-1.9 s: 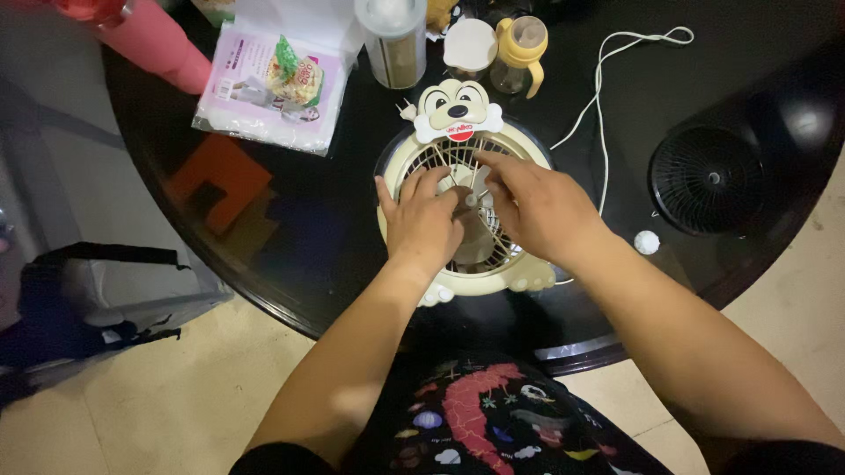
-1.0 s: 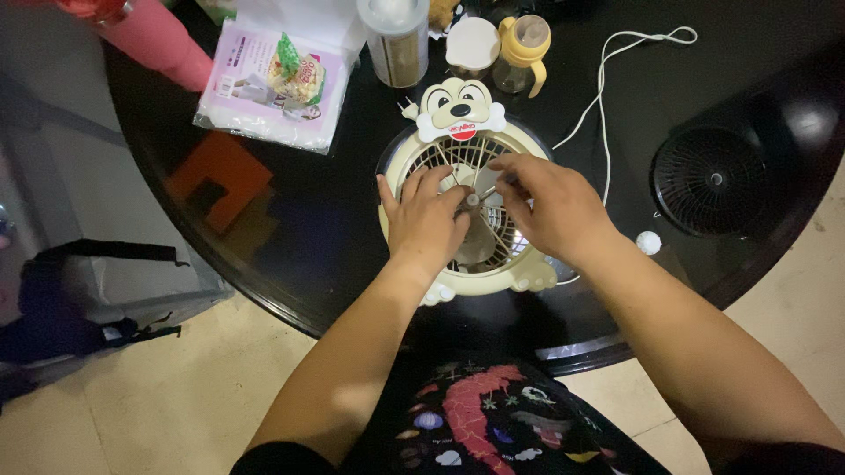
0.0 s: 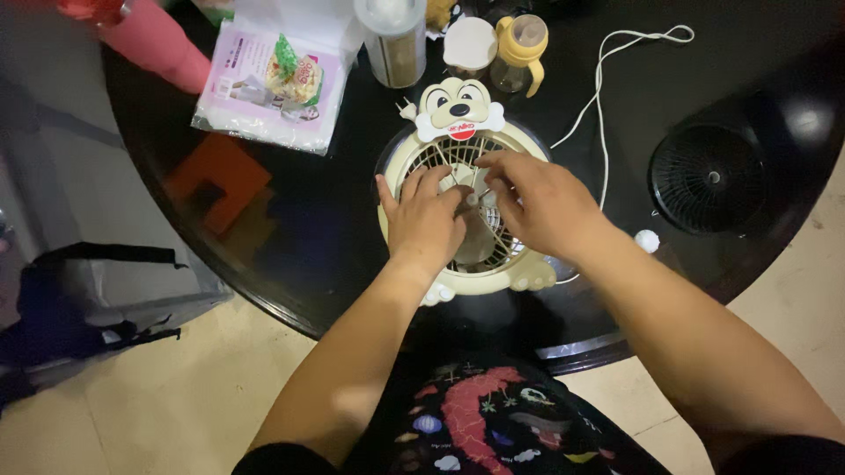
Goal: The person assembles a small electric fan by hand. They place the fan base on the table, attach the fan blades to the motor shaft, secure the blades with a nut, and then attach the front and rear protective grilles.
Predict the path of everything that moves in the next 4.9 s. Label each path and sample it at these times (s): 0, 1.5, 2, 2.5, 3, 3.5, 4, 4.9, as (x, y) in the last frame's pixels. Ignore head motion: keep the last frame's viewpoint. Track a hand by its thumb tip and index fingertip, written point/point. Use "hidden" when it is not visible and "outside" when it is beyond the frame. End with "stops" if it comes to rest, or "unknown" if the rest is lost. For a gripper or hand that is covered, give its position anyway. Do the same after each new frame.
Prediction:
small screwdriver: (494, 186) (514, 178) (507, 183) (501, 184) hidden hidden hidden hidden
left hand: (456, 223)/(467, 199) (471, 214)/(468, 197) (469, 214)/(469, 197) (467, 218)/(468, 197) (459, 216)/(466, 198) (460, 218)/(467, 197) (459, 219)/(466, 201) (456, 224)/(466, 199)
right hand: (493, 186)/(482, 162) (519, 182)/(527, 150) (510, 186)/(516, 154) (505, 190)/(502, 158) (484, 192)/(471, 160) (490, 197)/(472, 156) (486, 193)/(472, 167) (487, 186)/(482, 163)

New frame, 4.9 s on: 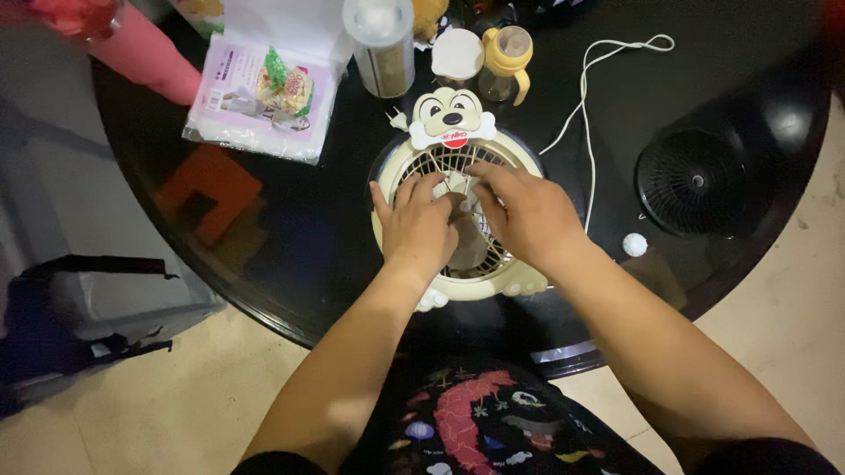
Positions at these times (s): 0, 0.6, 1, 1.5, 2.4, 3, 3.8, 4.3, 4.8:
small screwdriver: hidden (484, 192) (487, 194) hidden hidden hidden (662, 270) (631, 253) (658, 215)
left hand: (448, 229)/(457, 204) (451, 227)/(458, 203) (455, 225)/(459, 200) (450, 223)/(456, 202) (457, 219)/(456, 199) (455, 219)/(458, 204) (417, 257)/(374, 215) (411, 253)/(362, 226) (416, 250)/(380, 218)
right hand: (478, 191)/(472, 168) (487, 196)/(479, 181) (493, 197)/(503, 183) (496, 204)/(488, 194) (491, 203)/(486, 194) (507, 207)/(521, 203) (640, 275)/(642, 284) (617, 260)/(624, 259) (616, 235)/(614, 232)

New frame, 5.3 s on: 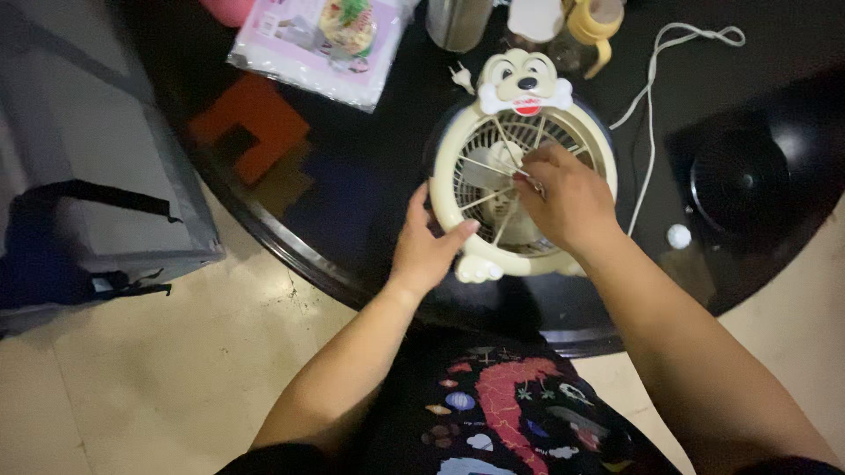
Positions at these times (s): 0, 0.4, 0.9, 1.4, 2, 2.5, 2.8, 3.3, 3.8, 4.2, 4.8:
small screwdriver: hidden hidden hidden (596, 175) (589, 181) (573, 169) (557, 169) (546, 170) (545, 171) (547, 164) (539, 154)
left hand: (471, 227)/(428, 184) (476, 231)/(433, 182) (478, 232)/(429, 185) (474, 234)/(445, 178) (497, 218)/(504, 177) (493, 219)/(504, 181) (489, 225)/(504, 183) (489, 224)/(501, 190) (489, 223)/(501, 191) (491, 227)/(490, 204) (494, 228)/(496, 198)
right hand: (519, 187)/(523, 178) (518, 187)/(520, 180) (520, 191)/(516, 180) (594, 183)/(590, 156) (582, 186)/(585, 161) (573, 174)/(581, 162) (559, 180)/(563, 164) (546, 176)/(548, 165) (546, 177)/(549, 166) (531, 170)/(561, 160) (540, 151)/(562, 145)

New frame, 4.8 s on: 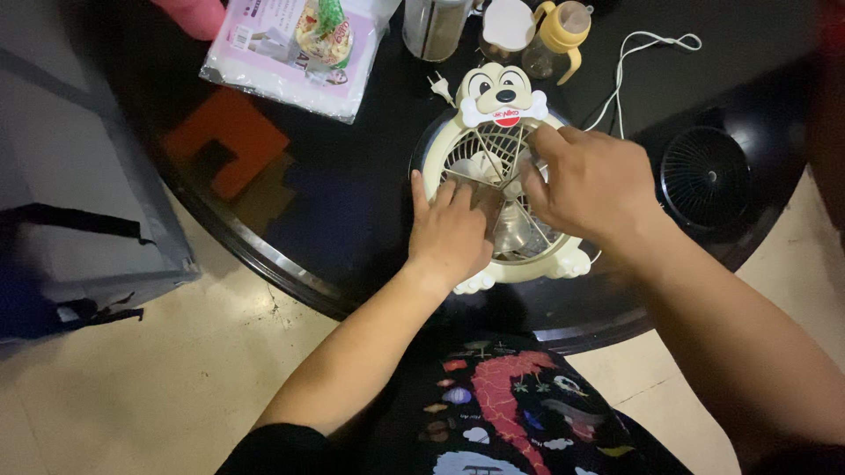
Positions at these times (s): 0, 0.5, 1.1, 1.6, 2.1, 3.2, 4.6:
small screwdriver: (526, 166) (515, 174) (513, 177) (513, 171) (508, 173) (510, 182) (516, 182)
left hand: (483, 239)/(482, 208) (484, 238)/(479, 209) (488, 235)/(499, 202) (487, 235)/(498, 210) (489, 236)/(498, 210) (492, 237)/(501, 209) (463, 225)/(469, 218)
right hand: (527, 163)/(547, 156) (520, 171)/(539, 159) (521, 187)/(557, 171) (534, 184)/(537, 165) (533, 184)/(530, 167) (537, 192)/(544, 191) (527, 186)/(543, 178)

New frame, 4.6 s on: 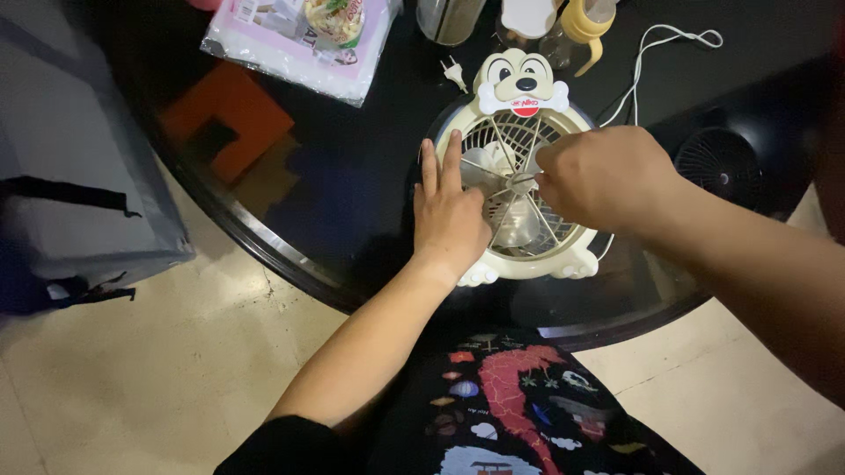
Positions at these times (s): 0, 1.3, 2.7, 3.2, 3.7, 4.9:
small screwdriver: (533, 175) (532, 177) (525, 175) (521, 177) hidden (592, 270)
round black fan grille: (718, 170) (718, 170) (718, 170) (718, 170) (718, 170) (683, 179)
left hand: (474, 217)/(480, 210) (474, 217)/(487, 203) (476, 217)/(474, 219) (480, 222)/(478, 208) (474, 208)/(483, 190) (499, 251)/(486, 214)
right hand: (545, 180)/(561, 173) (545, 185)/(555, 171) (540, 186)/(556, 174) (541, 182)/(553, 185) (593, 249)/(594, 261) (691, 207)/(717, 197)

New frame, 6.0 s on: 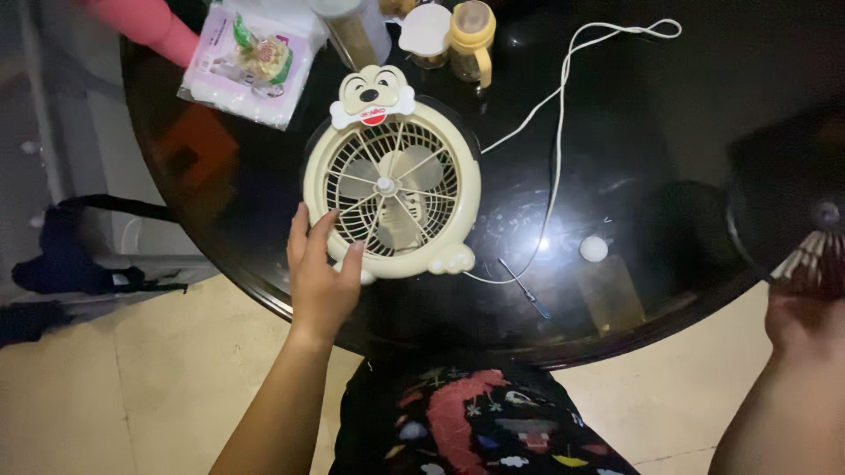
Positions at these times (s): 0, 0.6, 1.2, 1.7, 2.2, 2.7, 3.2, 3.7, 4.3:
cream dog-shaped fan: (391, 187) (391, 187) (391, 187) (391, 187) (391, 187) (391, 187) (391, 187) (391, 187) (381, 217)
round black fan grille: (812, 214) (387, 206) (380, 201) (378, 205) (379, 206) (376, 205) (375, 207) (371, 210) (391, 218)
left hand: (359, 247)/(334, 213) (322, 220)/(312, 180) (319, 213)/(299, 171) (322, 219)/(304, 179) (326, 219)/(307, 181) (351, 230)/(331, 182) (369, 246)/(351, 182) (351, 224)/(335, 182) (319, 199)/(325, 172)
right hand: (824, 253)/(813, 251) (430, 201)/(437, 185) (413, 226)/(446, 183) (409, 229)/(441, 190) (410, 229)/(438, 191) (402, 231)/(413, 183) (386, 238)/(389, 185) (385, 233)/(388, 186) (450, 203)/(469, 173)

